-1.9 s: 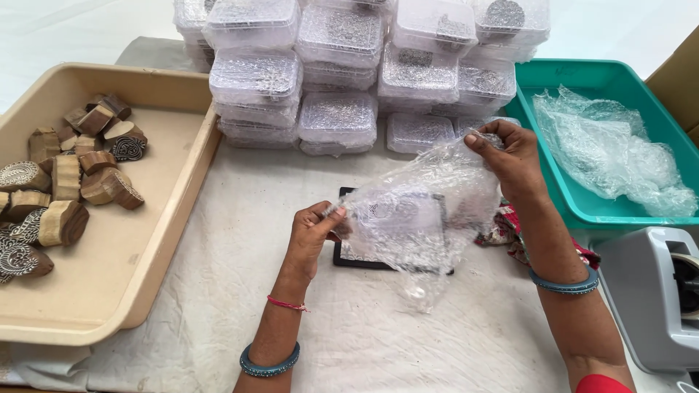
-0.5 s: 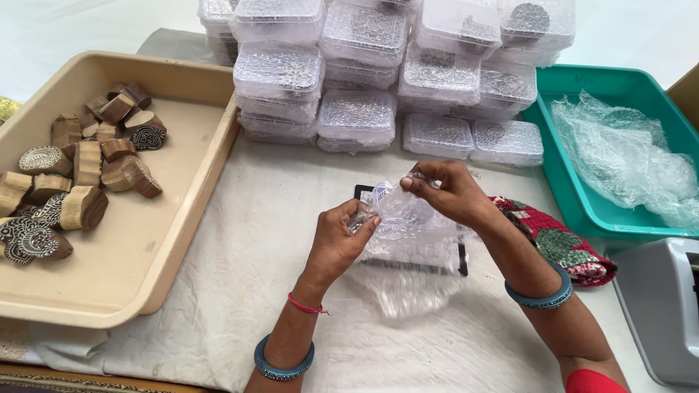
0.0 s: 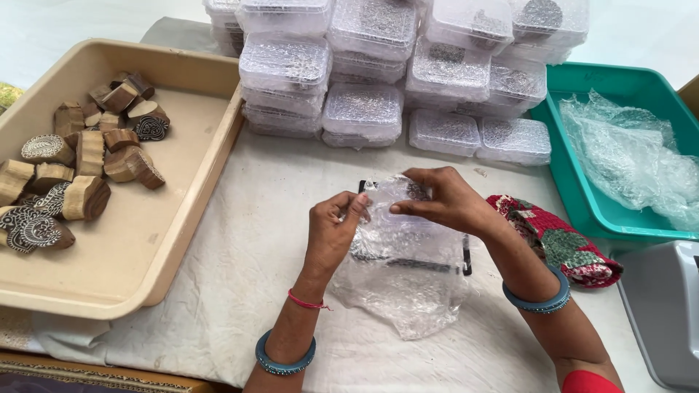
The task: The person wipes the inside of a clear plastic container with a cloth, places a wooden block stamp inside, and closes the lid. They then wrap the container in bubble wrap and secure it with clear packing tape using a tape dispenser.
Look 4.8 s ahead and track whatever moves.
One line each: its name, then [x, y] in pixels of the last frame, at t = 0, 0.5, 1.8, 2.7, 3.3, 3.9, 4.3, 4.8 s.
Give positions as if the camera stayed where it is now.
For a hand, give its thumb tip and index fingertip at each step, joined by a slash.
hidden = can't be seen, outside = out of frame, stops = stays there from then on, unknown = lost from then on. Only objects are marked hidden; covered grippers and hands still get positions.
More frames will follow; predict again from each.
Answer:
clear bubble wrap sheet: [402, 257] [402, 255] [412, 212] [407, 211] [421, 217] [432, 215] stops
clear lidded plastic container: [415, 224] [415, 224] [415, 224] [421, 206] [426, 208] stops
left hand: [370, 201]/[373, 207] [382, 212]/[368, 190] [357, 191]/[359, 184] [343, 166]/[347, 147] [411, 246]/[404, 175] [416, 243]/[415, 170] [416, 248]/[423, 173] [418, 235]/[414, 156]
right hand: [393, 209]/[400, 195] [407, 213]/[415, 211] [457, 166]/[458, 148] [411, 227]/[424, 177] [437, 244]/[450, 179] [457, 235]/[466, 177] [441, 254]/[458, 185] [447, 239]/[464, 178]

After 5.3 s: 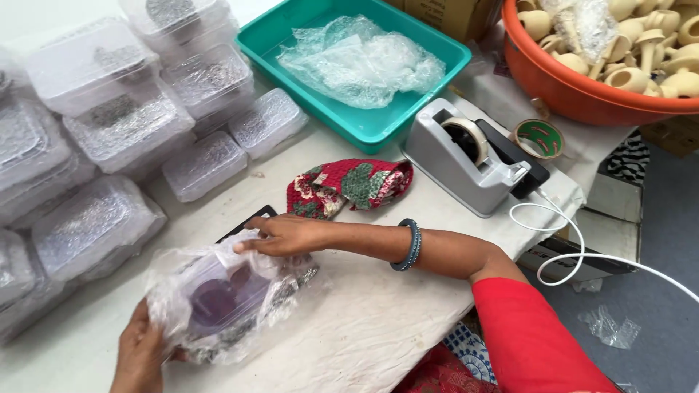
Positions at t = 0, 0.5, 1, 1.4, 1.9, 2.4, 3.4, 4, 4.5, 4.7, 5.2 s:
clear bubble wrap sheet: [227, 297] [201, 302] [201, 305] [209, 293] [194, 297] [202, 287] [207, 300] [215, 299] [208, 297] [208, 301] [215, 296]
clear lidded plastic container: [227, 293] [209, 294] [204, 299] [213, 292] [205, 298] [217, 290] stops
left hand: [158, 318]/[162, 294] [129, 328]/[105, 314] [192, 329]/[191, 294] [204, 330]/[188, 301] [186, 312]/[176, 307] [166, 274]/[165, 253] [199, 330]/[197, 318] [232, 322]/[206, 323] [223, 329]/[199, 324] [123, 355]/[106, 351] [155, 332]/[146, 316]
right hand: [239, 248]/[252, 229] [240, 235]/[235, 206] [286, 329]/[255, 306] [221, 253]/[242, 250] [221, 326]/[197, 313] [237, 319]/[199, 304] [242, 309]/[221, 299] [250, 262]/[240, 257] [230, 331]/[186, 302] stops

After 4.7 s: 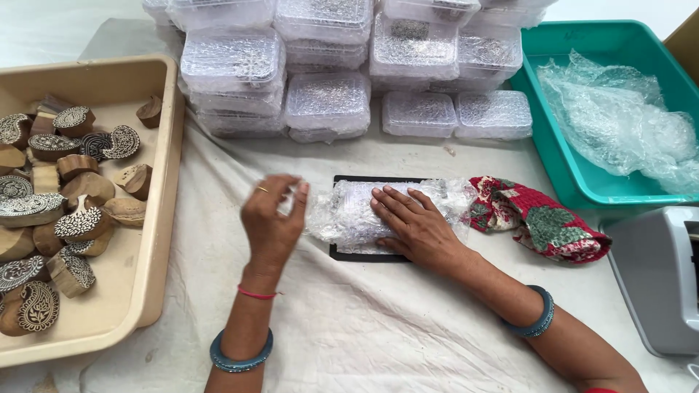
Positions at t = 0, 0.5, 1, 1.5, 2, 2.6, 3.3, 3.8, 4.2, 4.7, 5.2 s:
left hand: [319, 199]/[312, 188] [331, 202]/[333, 188] [327, 215]/[321, 157] [304, 210]/[312, 212] [373, 236]/[369, 214] [372, 243]/[369, 225] [380, 243]/[381, 217] [387, 236]/[382, 208] [376, 223]/[377, 217] [381, 244]/[377, 227] [381, 239]/[377, 225]
right hand: [379, 243]/[374, 202] [378, 243]/[372, 202] [379, 242]/[372, 202] [379, 243]/[371, 204] [382, 244]/[379, 202] [411, 240]/[409, 215] [410, 232]/[416, 193] [407, 218]/[412, 203] [409, 220]/[404, 203] [410, 226]/[405, 216] [411, 239]/[408, 217]

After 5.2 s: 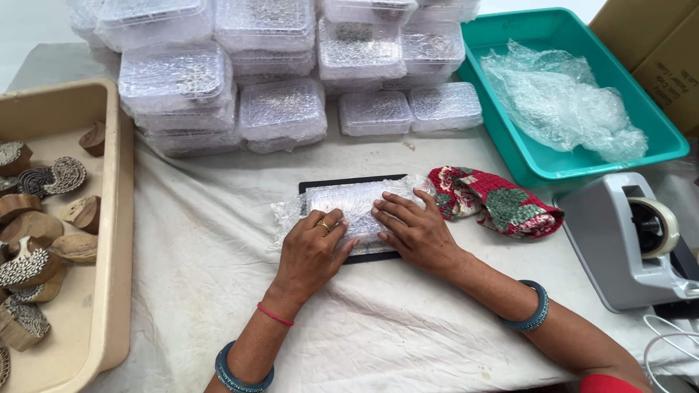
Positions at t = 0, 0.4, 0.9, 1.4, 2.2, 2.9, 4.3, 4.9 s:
strip of clear tape: hidden hidden hidden hidden [686, 251] [689, 258] [691, 287] [350, 205]
right hand: [380, 234]/[375, 213] [387, 236]/[380, 210] [380, 247]/[371, 215] [456, 254]/[454, 223] [695, 266]/[687, 263] [692, 275]/[684, 277] [678, 297]/[681, 303] [347, 200]/[363, 204]

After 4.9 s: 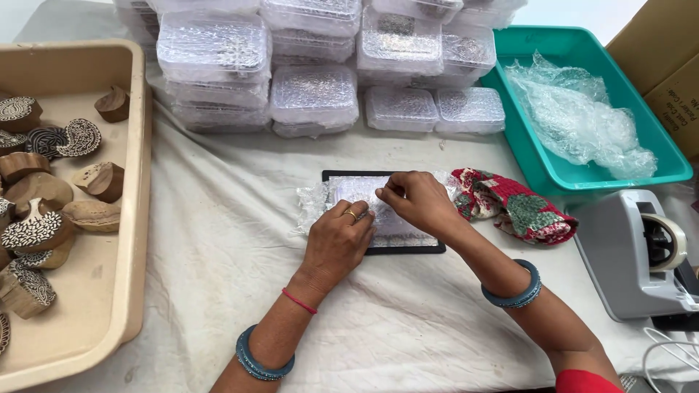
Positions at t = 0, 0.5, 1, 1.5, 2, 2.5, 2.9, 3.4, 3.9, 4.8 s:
clear bubble wrap sheet: [374, 204] [373, 204] [375, 206] [378, 204] [381, 205] [389, 203] [383, 202] stops
left hand: [372, 230]/[370, 216] [372, 230]/[368, 220] [371, 230]/[368, 219] [372, 228]/[369, 216] [383, 234]/[376, 194] [421, 227]/[426, 195] [419, 227]/[423, 201] [417, 225]/[422, 201] stops
right hand: [378, 191]/[390, 197] [379, 199]/[388, 203] [384, 206]/[389, 191] [420, 210]/[438, 205] [428, 213]/[426, 187] [447, 227]/[445, 203] [433, 224]/[436, 182] [459, 197]/[460, 172] [457, 182]/[454, 178] [437, 212]/[436, 182]

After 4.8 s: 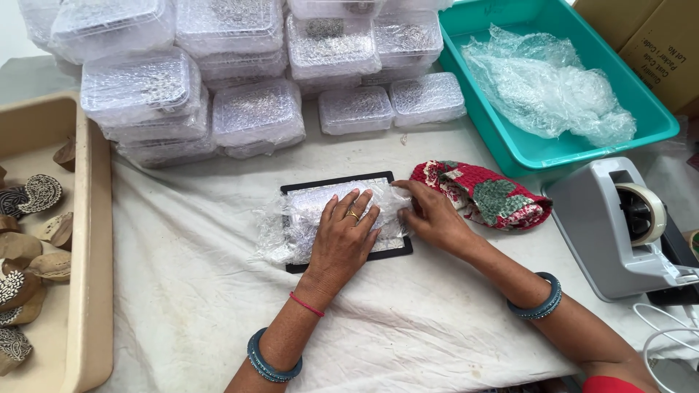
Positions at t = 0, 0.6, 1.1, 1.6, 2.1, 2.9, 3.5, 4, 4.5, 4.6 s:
left hand: [377, 231]/[376, 208] [379, 230]/[376, 208] [378, 232]/[377, 207] [379, 234]/[360, 182] [365, 217]/[333, 167] [357, 229]/[332, 168] [379, 229]/[357, 182] [373, 223]/[352, 197] [367, 221]/[344, 193] [343, 209]/[326, 183]
right hand: [400, 217]/[396, 185] [394, 233]/[391, 197] [404, 202]/[394, 198] [389, 196]/[384, 166] [383, 216]/[375, 189] [382, 210]/[377, 201] [359, 216]/[356, 187] [375, 216]/[362, 197] [376, 214]/[353, 194] [376, 214]/[353, 196]

